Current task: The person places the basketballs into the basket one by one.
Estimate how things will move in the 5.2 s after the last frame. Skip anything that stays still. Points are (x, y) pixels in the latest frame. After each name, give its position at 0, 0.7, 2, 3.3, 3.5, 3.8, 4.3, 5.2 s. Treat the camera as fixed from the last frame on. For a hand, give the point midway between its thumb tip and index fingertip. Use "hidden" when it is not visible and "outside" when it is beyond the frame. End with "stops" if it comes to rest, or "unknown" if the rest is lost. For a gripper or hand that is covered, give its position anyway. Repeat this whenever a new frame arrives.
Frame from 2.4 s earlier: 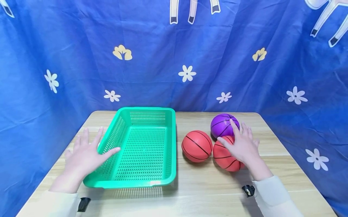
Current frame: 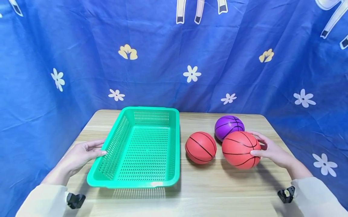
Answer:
red mini basketball: (241, 150) (222, 122) (146, 109) (139, 127) stops
right hand: (240, 142) (221, 115) (140, 103) (128, 120) (128, 120) (130, 112) (143, 96) (189, 102)

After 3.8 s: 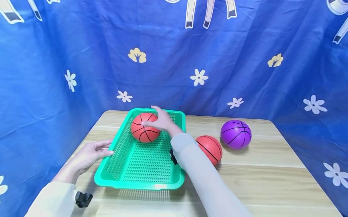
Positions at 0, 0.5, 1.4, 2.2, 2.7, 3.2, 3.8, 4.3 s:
purple mini basketball: (236, 134) (236, 134) (236, 134) (236, 134) (237, 135) (237, 135) (229, 118) (207, 109)
right hand: (137, 114) (151, 99) (196, 105) (221, 116) (227, 127) (228, 129) (222, 113) (198, 103)

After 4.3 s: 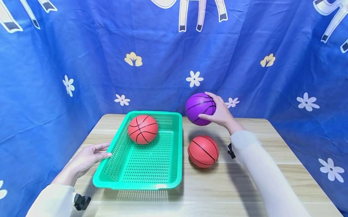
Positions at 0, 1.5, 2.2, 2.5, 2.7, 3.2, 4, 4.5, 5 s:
purple mini basketball: (201, 109) (134, 142) (132, 161) stops
right hand: (193, 104) (122, 134) (116, 156) (114, 160) (113, 159) (122, 143) (167, 123) (185, 132) (193, 145)

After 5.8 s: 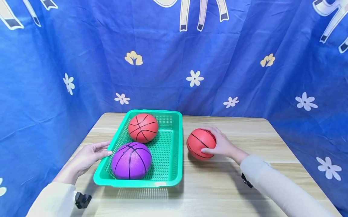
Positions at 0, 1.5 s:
red mini basketball: (202, 144) (163, 132)
right hand: (192, 139) (152, 130)

